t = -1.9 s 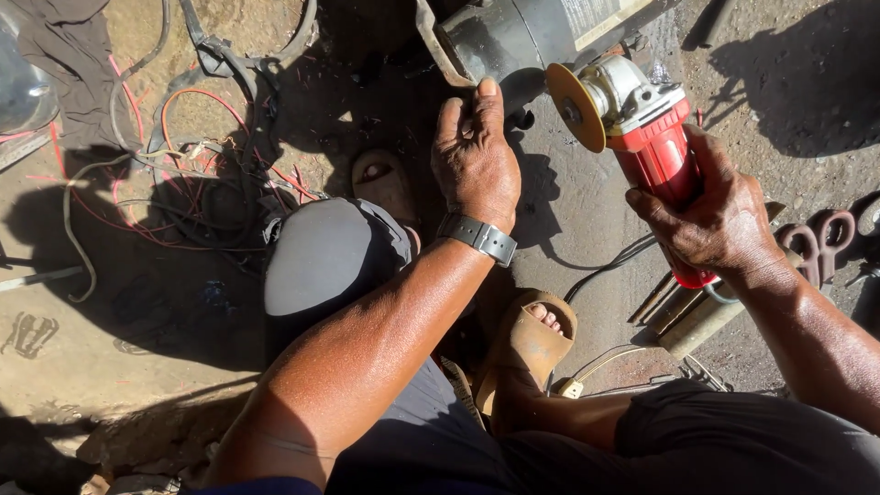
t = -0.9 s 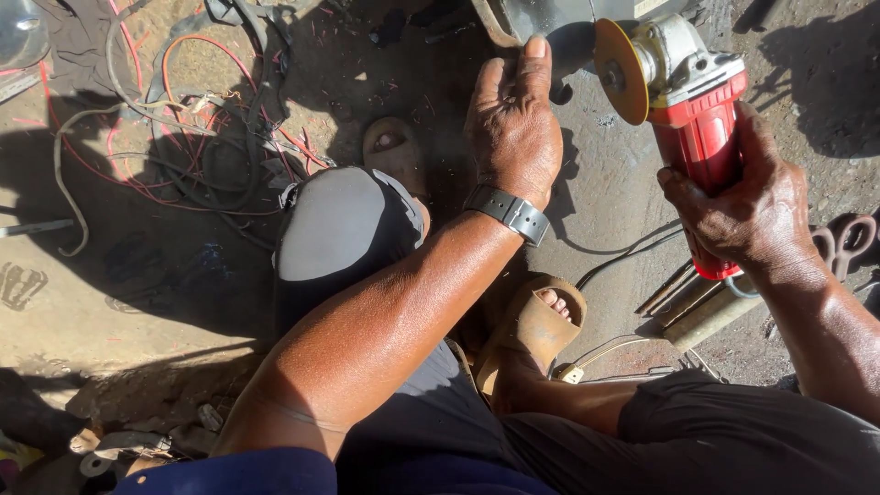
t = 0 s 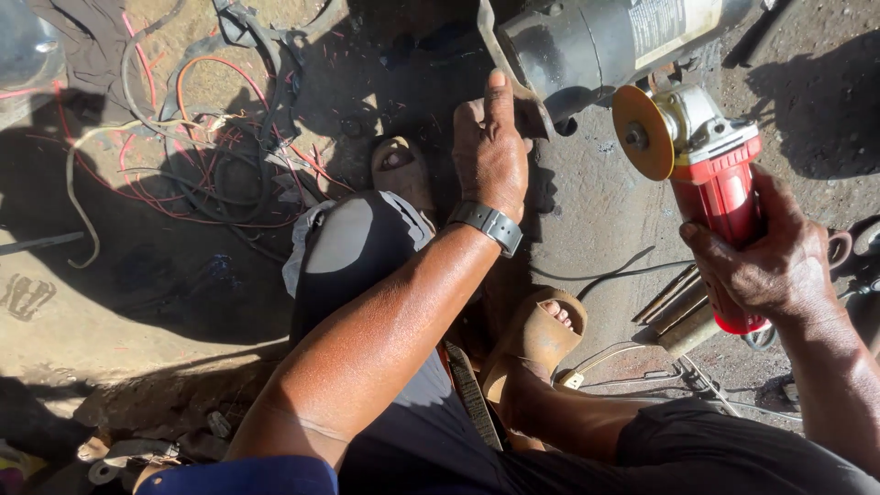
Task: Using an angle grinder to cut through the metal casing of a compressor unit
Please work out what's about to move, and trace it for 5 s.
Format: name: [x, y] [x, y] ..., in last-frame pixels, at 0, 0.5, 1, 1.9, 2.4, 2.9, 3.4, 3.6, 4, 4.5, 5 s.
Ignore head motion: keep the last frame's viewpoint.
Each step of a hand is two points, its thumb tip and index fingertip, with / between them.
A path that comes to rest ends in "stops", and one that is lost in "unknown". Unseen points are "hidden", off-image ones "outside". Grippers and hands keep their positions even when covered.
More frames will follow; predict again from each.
red angle grinder: [711, 176] [788, 253] [811, 301] outside outside outside outside outside [838, 291] [758, 246] [750, 242]
dark gray cylindrical compressor: [605, 39] [628, 37] [692, 87] [830, 56] outside [700, 26] [706, 25] [791, 42] [770, 75] [770, 62] [779, 63]
left hand: [493, 78]/[507, 108] [510, 9]/[507, 28] [566, 45]/[573, 38] [736, 54]/[729, 49] outside [570, 11]/outside [567, 31]/[567, 49] [684, 9]/outside [673, 12]/[673, 9] [673, 3]/[673, 3] outside
right hand: [696, 232]/[734, 176] [753, 315]/[841, 254] [764, 348]/[839, 308] outside outside [877, 370]/outside outside outside [806, 338]/[858, 304] [739, 281]/[774, 254] [728, 276]/[762, 252]

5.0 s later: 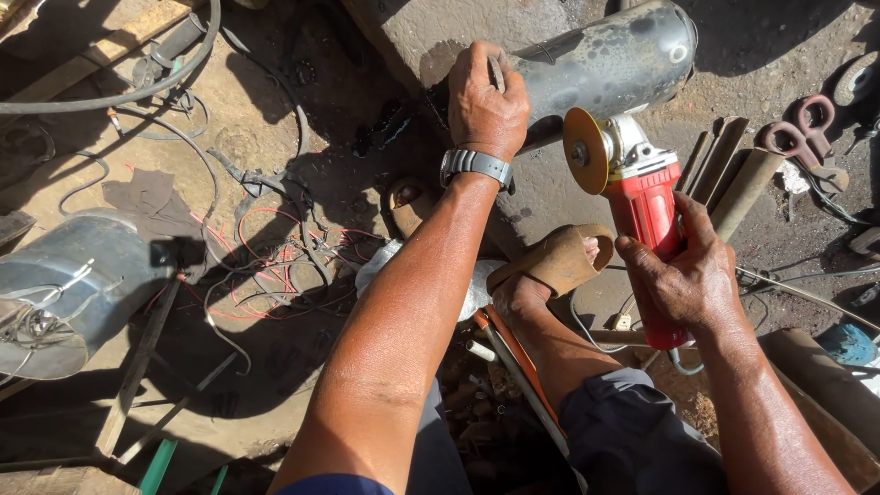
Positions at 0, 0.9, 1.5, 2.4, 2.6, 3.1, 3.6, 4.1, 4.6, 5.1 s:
red angle grinder: [642, 203] [659, 179] [693, 197] [691, 175] [692, 170] [683, 151] [667, 130] [652, 115] [705, 200] [702, 176]
left hand: [502, 64]/[502, 66] [509, 74]/[507, 71] [496, 126]/[492, 117] [511, 149]/[507, 142] [509, 149]/[507, 142] [514, 154]/[505, 143] [523, 152]/[508, 143] [532, 148]/[507, 136] [502, 125]/[497, 119] [505, 129]/[495, 119]
right hand: [628, 242]/[662, 201] [643, 225]/[684, 174] [684, 242]/[729, 179] [688, 223]/[729, 144] [686, 220]/[735, 142] [681, 203]/[710, 133] [673, 185]/[691, 115] [656, 170]/[674, 101] [699, 247]/[743, 175] [698, 225]/[745, 138]

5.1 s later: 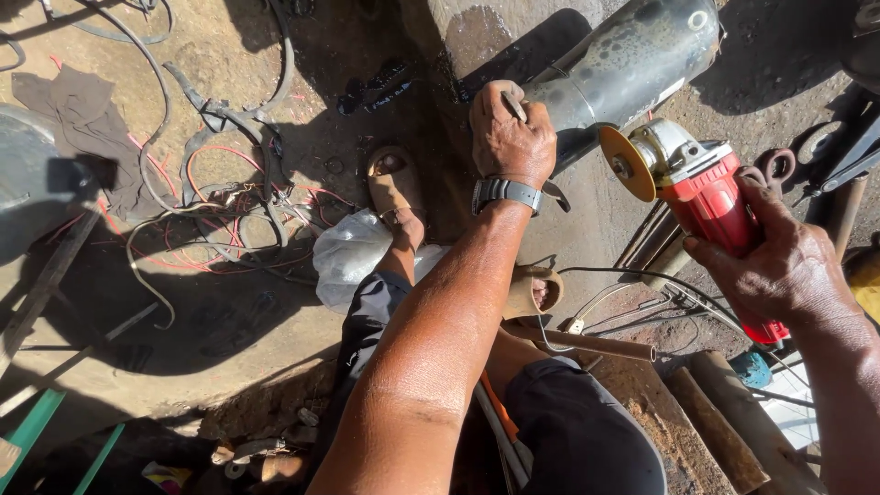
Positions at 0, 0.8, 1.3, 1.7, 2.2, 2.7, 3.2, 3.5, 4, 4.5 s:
red angle grinder: [705, 199] [702, 162] [700, 155] [703, 176] [703, 182] [704, 184] [700, 179] [690, 154] [693, 161] [698, 171]
left hand: [527, 112]/[519, 100] [525, 127]/[520, 107] [526, 127]/[519, 108] [525, 124]/[523, 115] [527, 128]/[525, 118] [529, 132]/[526, 122] [531, 142]/[524, 123] stops
right hand: [695, 245]/[750, 171] [698, 214]/[737, 136] [694, 211]/[733, 138] [697, 228]/[739, 156] [697, 233]/[734, 165] [697, 234]/[735, 169] [692, 231]/[733, 162] [679, 212]/[716, 138] [683, 216]/[718, 146] [690, 226]/[731, 152]

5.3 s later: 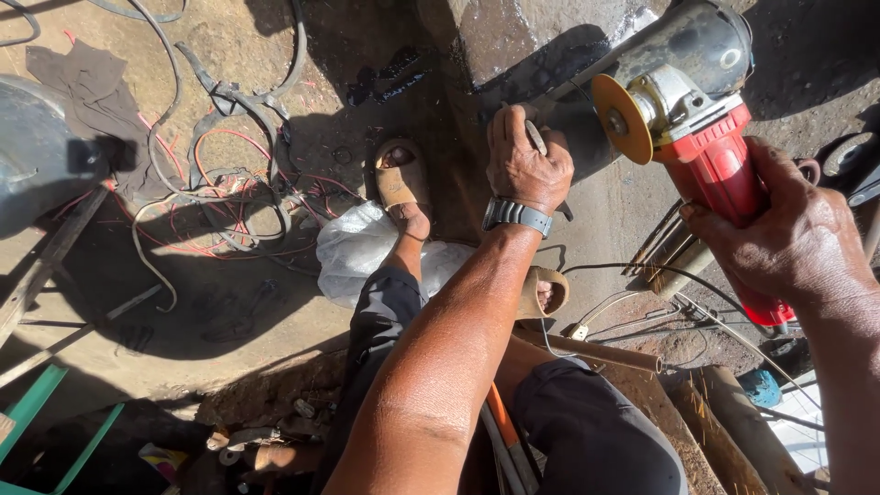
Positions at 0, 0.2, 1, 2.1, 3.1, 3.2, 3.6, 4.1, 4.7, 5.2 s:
red angle grinder: [708, 155] [719, 185] [715, 168] [712, 155] [717, 161] [721, 168] [715, 179] [717, 207] [716, 187] [719, 181]
left hand: [545, 138]/[534, 120] [542, 138]/[538, 117] [543, 133]/[537, 115] [544, 134]/[535, 115] [542, 123]/[533, 97] [537, 111]/[533, 99] [532, 109]/[528, 99] stops
right hand: [691, 214]/[730, 146] [707, 241]/[758, 161] [698, 225]/[756, 148] [694, 216]/[746, 139] [698, 217]/[738, 159] [708, 226]/[743, 170] [703, 234]/[746, 165] [702, 254]/[750, 188] [708, 243]/[751, 177] [706, 236]/[754, 169]

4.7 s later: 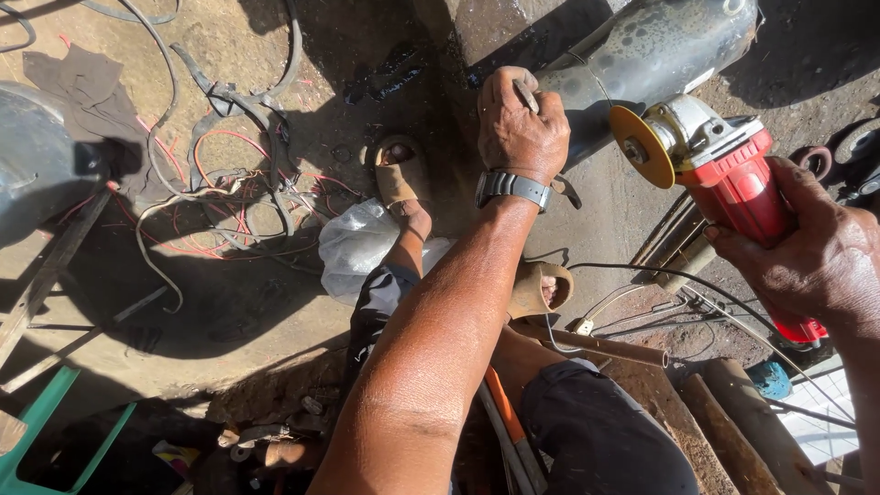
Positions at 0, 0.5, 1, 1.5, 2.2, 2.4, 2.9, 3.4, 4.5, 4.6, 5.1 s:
red angle grinder: [729, 179] [732, 173] [731, 171] [728, 162] [721, 188] [713, 177] [724, 198] [723, 197] [726, 173] [720, 168] [722, 253]
dark gray cylindrical compressor: [649, 58] [652, 57] [651, 57] [654, 54] [652, 71] [642, 85] [643, 81] [641, 79] [646, 75] [646, 74] [638, 93]
left hand: [538, 100]/[532, 90] [539, 99]/[533, 90] [538, 99]/[532, 89] [540, 98]/[535, 86] [547, 139]/[545, 133] [547, 161]/[539, 151] [552, 153]/[547, 132] [550, 148]/[546, 134] [561, 153]/[543, 137] [560, 155]/[544, 138] [555, 154]/[551, 149]
right hand: [721, 238]/[766, 168] [719, 230]/[769, 159] [717, 233]/[755, 161] [712, 220]/[738, 154] [709, 238]/[775, 167] [701, 233]/[754, 158] [708, 249]/[768, 177] [708, 249]/[767, 176] [707, 227]/[756, 175] [704, 224]/[751, 161] [700, 301]/[745, 237]

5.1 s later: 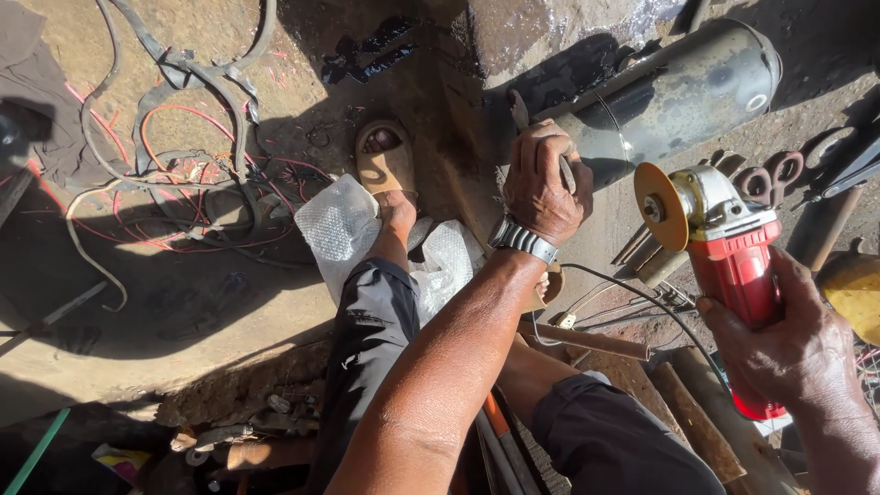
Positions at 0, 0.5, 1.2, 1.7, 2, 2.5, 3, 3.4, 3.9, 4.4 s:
red angle grinder: [730, 263] [730, 222] [730, 212] [729, 200] [727, 189] [729, 198] [728, 192] [726, 186] [726, 176] [773, 257]
left hand: [574, 158]/[572, 152] [576, 158]/[568, 144] [576, 163]/[568, 146] [575, 164]/[562, 144] [579, 165]/[561, 142] [575, 166]/[564, 144] [575, 168]/[561, 145] [588, 168]/[563, 145] [582, 165]/[567, 145] [578, 139]/[571, 133]
right hand: [709, 310]/[751, 247] [710, 272]/[749, 226] [709, 264]/[767, 198] [711, 257]/[762, 186] [713, 245]/[763, 180] [713, 253]/[765, 185] [711, 249]/[763, 182] [707, 241]/[757, 184] [705, 232]/[756, 176] [736, 304]/[778, 270]

